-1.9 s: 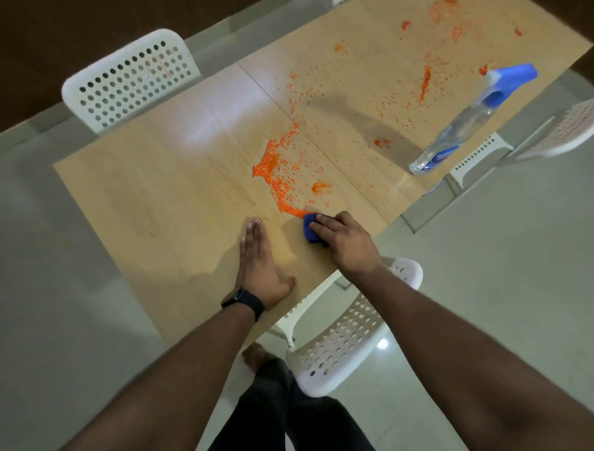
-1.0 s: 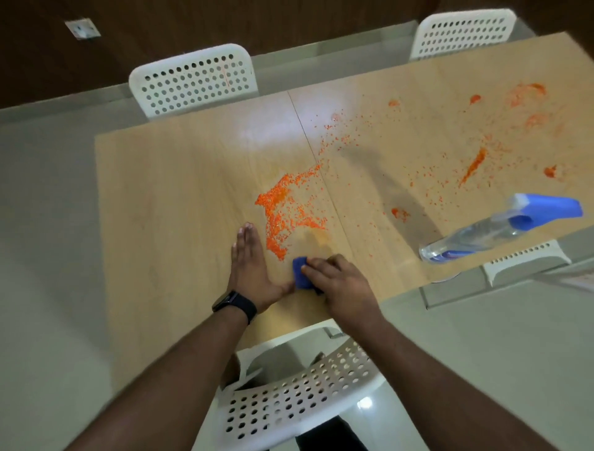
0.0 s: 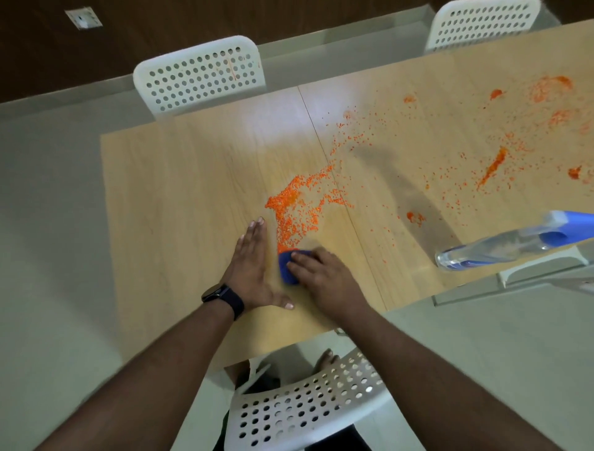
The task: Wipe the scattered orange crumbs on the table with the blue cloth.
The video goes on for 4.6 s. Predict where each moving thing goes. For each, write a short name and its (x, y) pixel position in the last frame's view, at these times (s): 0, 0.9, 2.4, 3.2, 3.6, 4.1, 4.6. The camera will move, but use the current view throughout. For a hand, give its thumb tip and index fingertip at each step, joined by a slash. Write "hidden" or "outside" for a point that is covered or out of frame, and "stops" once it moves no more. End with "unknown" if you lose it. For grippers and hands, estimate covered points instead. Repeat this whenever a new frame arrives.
blue cloth: (292, 267) (296, 213) (297, 168) (313, 148) (286, 153) (344, 151) (300, 198)
pile of orange crumbs: (294, 207) (291, 194) (328, 193) (332, 199) (330, 189) (321, 197) (353, 195)
left hand: (298, 304)/(259, 219) (272, 276)/(233, 197) (271, 223)/(236, 150) (261, 206)/(231, 134) (267, 211)/(242, 139) (281, 228)/(260, 154) (292, 253)/(266, 172)
right hand: (305, 284)/(293, 265) (306, 230)/(301, 209) (304, 183)/(303, 167) (313, 163)/(317, 151) (287, 165)/(292, 150) (350, 179)/(348, 153) (306, 213)/(305, 195)

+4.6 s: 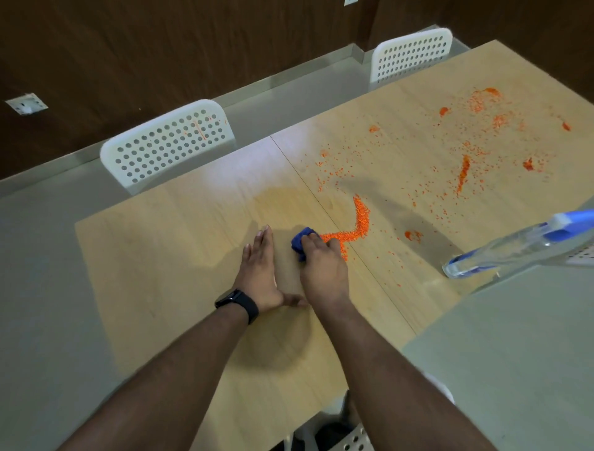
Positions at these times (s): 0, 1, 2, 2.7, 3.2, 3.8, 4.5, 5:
blue cloth: (303, 242) (234, 320) (265, 306) (340, 268) (371, 251) (388, 241) (355, 221) (385, 259)
pile of orange crumbs: (354, 228) (373, 225) (373, 225) (373, 225) (376, 221) (371, 220) (368, 205) (378, 214)
left hand: (312, 301)/(264, 225) (248, 374)/(178, 305) (266, 335)/(220, 273) (348, 321)/(292, 253) (381, 318)/(324, 251) (404, 304)/(346, 243) (390, 297)/(330, 237) (388, 297)/(350, 237)
right hand: (314, 256)/(307, 238) (247, 362)/(231, 324) (266, 346)/(261, 314) (355, 300)/(352, 265) (400, 269)/(386, 249) (413, 257)/(401, 239) (380, 230)/(367, 216) (393, 295)/(395, 255)

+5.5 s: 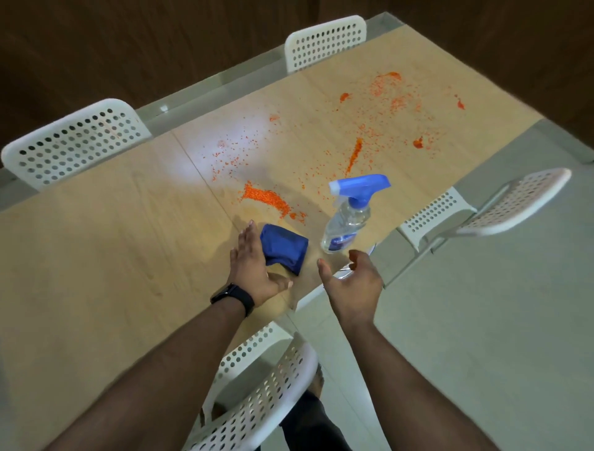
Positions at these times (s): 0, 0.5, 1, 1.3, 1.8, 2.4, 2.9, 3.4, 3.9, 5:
blue cloth: (283, 247) (283, 247) (283, 247) (283, 247) (283, 247) (283, 247) (260, 243) (279, 252) (316, 217) (272, 236)
clear spray bottle with blue nozzle: (350, 216) (352, 222) (235, 242) (123, 262) (48, 272) stops
left hand: (291, 281)/(249, 222) (291, 291)/(248, 228) (216, 301)/(161, 250) (145, 326)/(79, 283) (107, 343)/(49, 304) (145, 321)/(130, 305) (269, 282)/(226, 248) (292, 267)/(252, 234) (306, 253)/(256, 216) (279, 240)/(224, 202)
right hand: (320, 262)/(349, 254) (322, 241)/(354, 235) (216, 272)/(249, 242) (116, 297)/(144, 257) (48, 310)/(73, 267) (146, 297)/(159, 255) (248, 264)/(260, 235) (299, 268)/(290, 254) (332, 230)/(322, 213) (280, 243)/(272, 224)

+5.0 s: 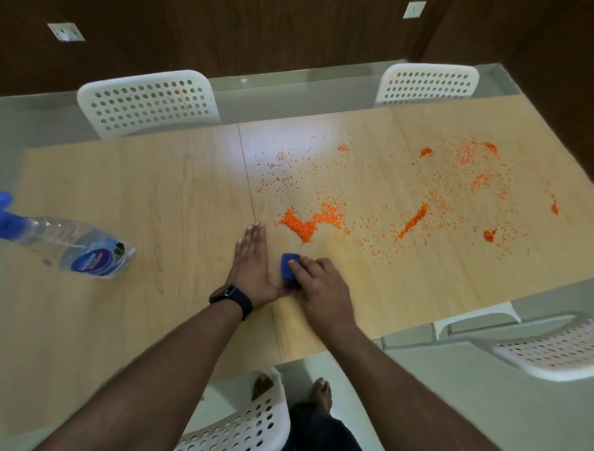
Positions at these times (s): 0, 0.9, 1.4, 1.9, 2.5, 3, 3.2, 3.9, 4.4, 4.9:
blue cloth: (292, 269) (275, 237) (298, 205) (292, 187) (254, 183) (255, 168) (247, 158) (273, 138) (328, 133) (343, 127)
pile of orange crumbs: (308, 223) (320, 198) (327, 191) (336, 197) (333, 191) stops
left hand: (298, 287)/(259, 223) (287, 251)/(248, 196) (286, 249)/(236, 191) (278, 244)/(229, 184) (266, 214)/(224, 163) (266, 195)/(228, 145) (261, 191)/(224, 141) (283, 179)/(243, 130) (300, 177)/(264, 125) (315, 165)/(289, 119)
right hand: (297, 290)/(298, 266) (287, 262)/(278, 236) (310, 226)/(302, 197) (302, 200)/(294, 181) (258, 208)/(252, 178) (259, 189)/(257, 161) (250, 176)/(246, 154) (274, 146)/(272, 129) (334, 145)/(331, 130) (346, 132)/(344, 126)

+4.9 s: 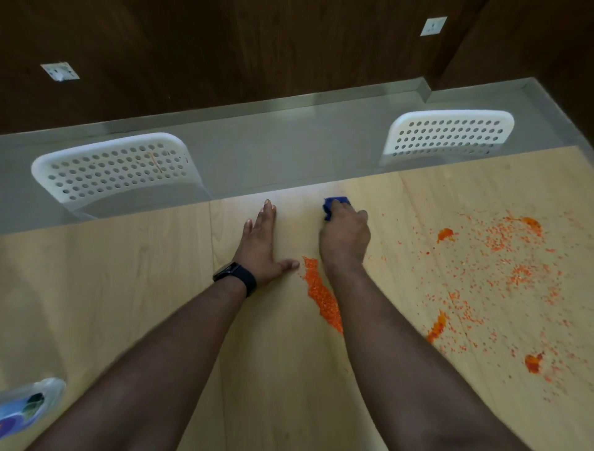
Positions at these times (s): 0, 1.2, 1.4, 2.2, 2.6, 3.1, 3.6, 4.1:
blue cloth: (336, 207) (318, 254) (283, 289) (314, 330) (385, 321) (355, 381) (365, 430) (436, 375)
pile of orange crumbs: (322, 296) (373, 279) (349, 296) (383, 299) (382, 285) (388, 299) stops
left hand: (300, 261)/(267, 202) (301, 329)/(266, 250) (295, 333)/(261, 258) (311, 368)/(283, 290) (326, 383)/(291, 306) (338, 430)/(295, 337) (362, 447)/(332, 362) (408, 420)/(368, 347)
right hand: (339, 219)/(337, 207) (326, 277)/(322, 248) (281, 299)/(285, 278) (312, 353)/(313, 317) (395, 348)/(390, 310) (358, 407)/(351, 367) outside/(362, 430) (457, 403)/(434, 364)

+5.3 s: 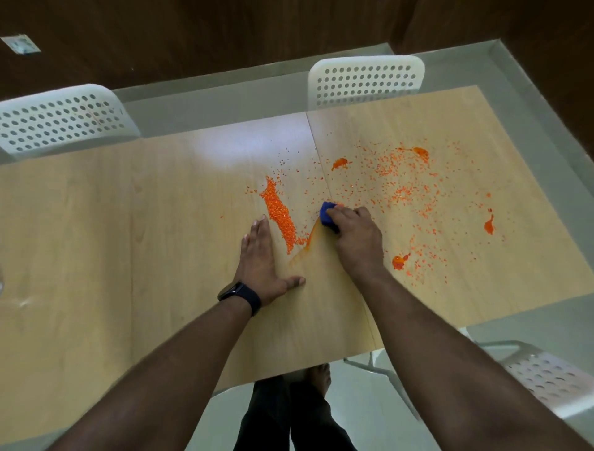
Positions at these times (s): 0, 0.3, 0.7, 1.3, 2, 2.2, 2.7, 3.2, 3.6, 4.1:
blue cloth: (330, 216) (295, 266) (316, 207) (301, 204) (285, 196) (263, 205) (253, 197) (218, 205) (257, 181) (280, 157)
pile of orange crumbs: (278, 213) (278, 213) (278, 209) (288, 197) (299, 184) (296, 183) (295, 185) (292, 184) (295, 181) (327, 192)
left hand: (306, 277)/(261, 217) (296, 275)/(254, 210) (292, 277)/(252, 204) (276, 258)/(240, 189) (253, 246)/(215, 181) (242, 244)/(203, 179) (218, 247)/(183, 182) (218, 240)/(184, 178) (238, 219)/(203, 162) (257, 207)/(219, 150)
right hand: (344, 228)/(331, 208) (306, 284)/(295, 262) (329, 224)/(319, 201) (311, 218)/(304, 198) (294, 210)/(287, 191) (272, 226)/(267, 199) (261, 214)/(254, 194) (222, 229)/(219, 203) (261, 199)/(260, 175) (285, 168)/(283, 152)

